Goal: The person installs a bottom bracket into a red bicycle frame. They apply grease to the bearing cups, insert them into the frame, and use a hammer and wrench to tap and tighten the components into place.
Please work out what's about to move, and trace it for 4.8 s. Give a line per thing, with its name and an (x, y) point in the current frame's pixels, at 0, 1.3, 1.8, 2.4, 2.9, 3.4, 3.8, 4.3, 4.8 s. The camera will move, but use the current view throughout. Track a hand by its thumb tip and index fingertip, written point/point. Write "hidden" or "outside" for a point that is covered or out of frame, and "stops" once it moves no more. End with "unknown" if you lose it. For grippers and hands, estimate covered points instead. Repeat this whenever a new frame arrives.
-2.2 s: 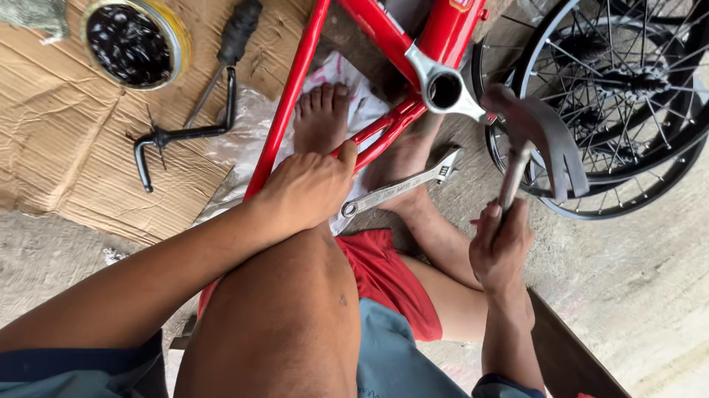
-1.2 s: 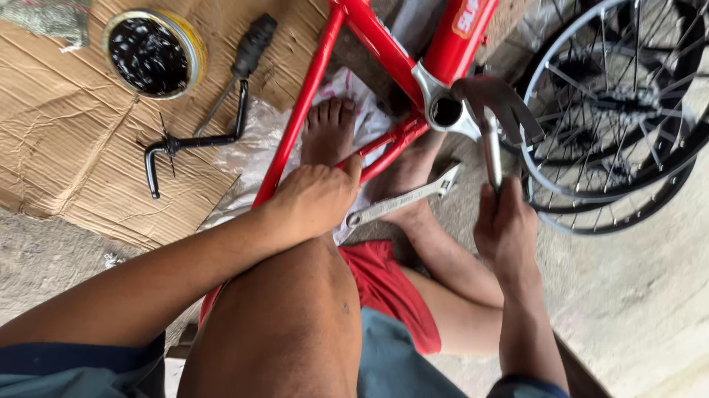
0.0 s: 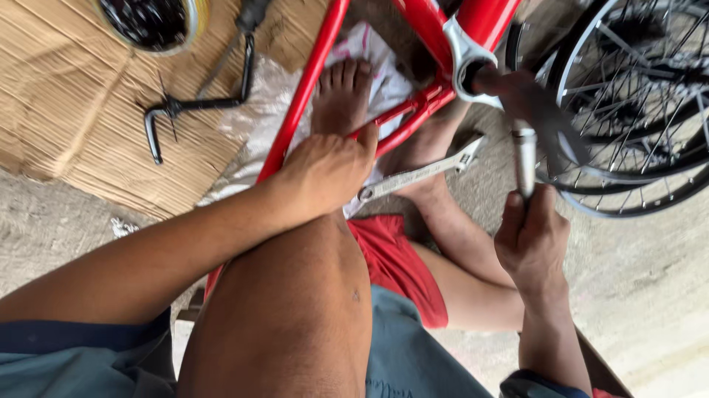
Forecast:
claw hammer: (525, 158) (524, 132) (503, 146) (548, 163) (515, 128) (511, 118) (554, 140) (520, 119) (508, 116)
red bicycle frame: (427, 24) (419, 14) (421, 20) (422, 25) (411, 13) (408, 11) (411, 20) (410, 16) (412, 13)
left hand: (358, 154)/(357, 137) (356, 155)/(352, 140) (356, 157)/(356, 138) (368, 161)/(358, 138) (371, 162)/(359, 140) (363, 163)/(353, 138) (366, 168)/(359, 136) (366, 165)/(356, 138) (367, 161)/(360, 136)
right hand: (513, 193)/(520, 204) (516, 168)/(522, 176) (500, 183)/(513, 190) (529, 198)/(535, 198) (532, 160)/(531, 126) (539, 150)/(518, 122) (568, 163)/(565, 136) (545, 163)/(535, 132) (518, 156)/(513, 127)

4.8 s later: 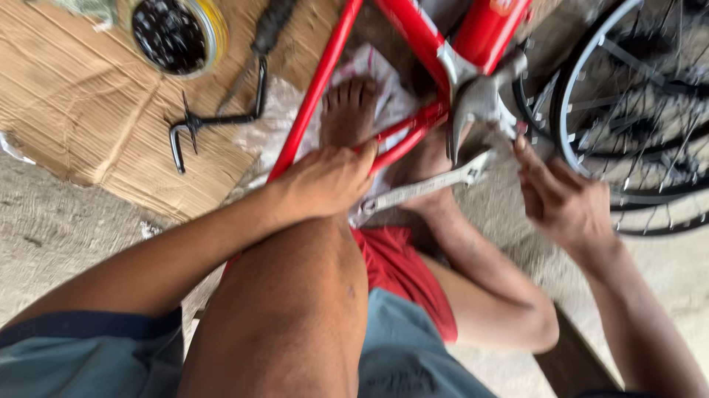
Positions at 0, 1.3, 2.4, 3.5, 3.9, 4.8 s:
claw hammer: (512, 130) (507, 138) (488, 240) (493, 233) (507, 235) (504, 240)
red bicycle frame: (417, 33) (413, 21) (395, 24) (382, 11) (375, 21) outside
silver bottom bracket spanner: (456, 69) (456, 69) (495, 124) (474, 113) (461, 82) (461, 82)
left hand: (371, 174)/(365, 149) (368, 169)/(363, 143) (422, 121)/(455, 88) (429, 122)/(459, 81) (306, 47)/outside (294, 50)/(285, 63)
right hand: (523, 169)/(515, 141) (519, 172)/(525, 136) (469, 260)/(496, 245) (473, 247)/(494, 233) (472, 257)/(518, 235) (353, 148)/(356, 123)

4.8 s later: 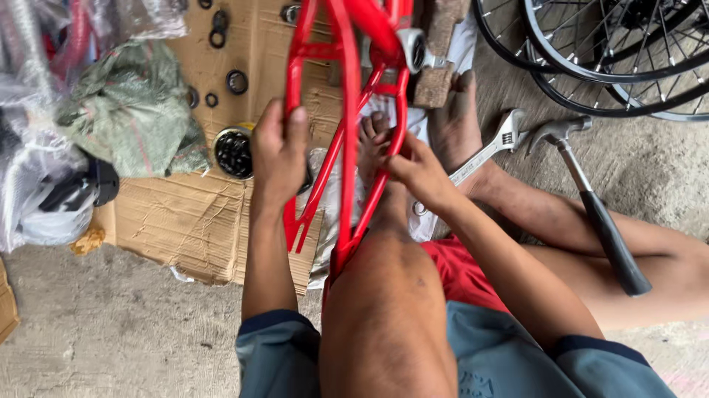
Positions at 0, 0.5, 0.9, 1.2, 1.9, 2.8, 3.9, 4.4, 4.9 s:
red bicycle frame: (371, 28) (387, 8) outside (465, 29) (473, 20) (476, 18) (473, 18) (469, 15) (468, 15)
left hand: (303, 110)/(304, 123) (327, 105)/(319, 108) (397, 95)/(385, 84) (437, 126)/(422, 109) (463, 105)/(454, 97) (290, 126)/(235, 138) (244, 160)/(226, 152) (121, 195)/(88, 184) (48, 252)/outside
right hand: (384, 160)/(379, 142) (382, 149)/(375, 134) (385, 112)/(369, 103) (396, 95)/(376, 95) (516, 66)/(523, 26) (477, 25)/outside (472, 25)/outside (473, 25)/outside (482, 28)/outside

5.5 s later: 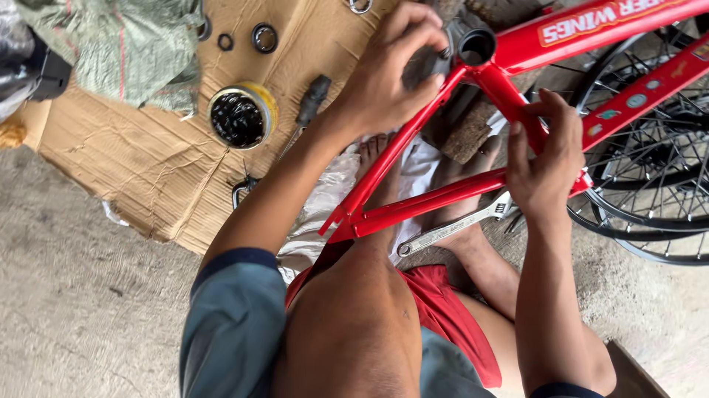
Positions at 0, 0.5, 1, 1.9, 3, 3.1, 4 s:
left hand: (438, 78)/(435, 51) (481, 82)/(475, 33) (488, 81)/(481, 36) (490, 107)/(481, 39) (475, 113)/(482, 52) (474, 112)/(482, 52) (458, 87)/(467, 55)

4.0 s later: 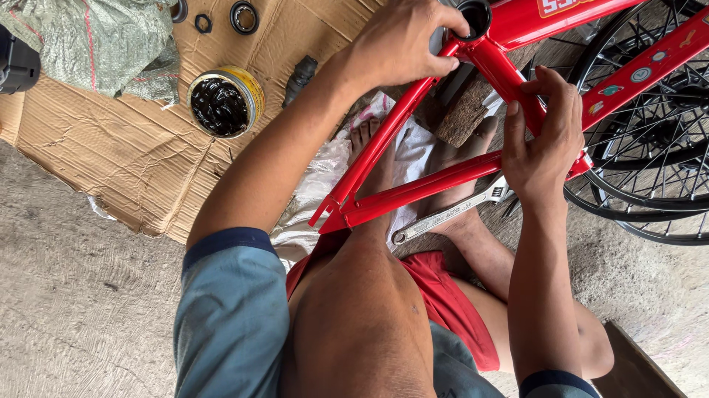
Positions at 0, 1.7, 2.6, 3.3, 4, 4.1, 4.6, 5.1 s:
red bicycle frame: (512, 86) (550, 85) (522, 88) (511, 73) (518, 79) (523, 76) (517, 83) (460, 67)
wooden block stand: (456, 108) (456, 108) (456, 108) (456, 108) (456, 108) outside outside (390, 23)
left hand: (452, 65)/(461, 29) outside (220, 190)/(214, 189) (430, 162)/(432, 148) (414, 100)/(400, 89) (404, 35)/outside (371, 48)/outside (377, 131)/(368, 89)
right hand: (520, 102)/(540, 77) (506, 108)/(532, 81) (504, 103)/(547, 63) (503, 100)/(566, 38) (504, 103)/(573, 47) (497, 98)/(539, 53) (510, 105)/(543, 91) (498, 82)/(526, 42)

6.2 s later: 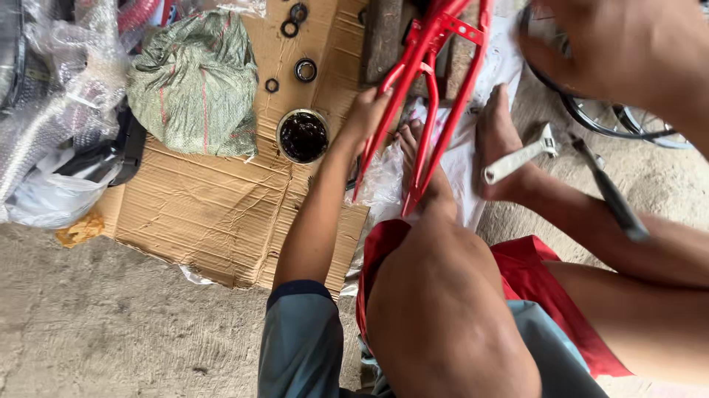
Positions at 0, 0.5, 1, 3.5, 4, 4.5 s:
red bicycle frame: (438, 33) (431, 45) (431, 45) (479, 28) (565, 14) (514, 0)
left hand: (396, 82)/(402, 93) (422, 277)/(429, 221) (352, 234)/(335, 178) (500, 15)/outside outside (556, 28)/outside
right hand: (516, 72)/(531, 26) (522, 339)/(493, 299) outside unknown

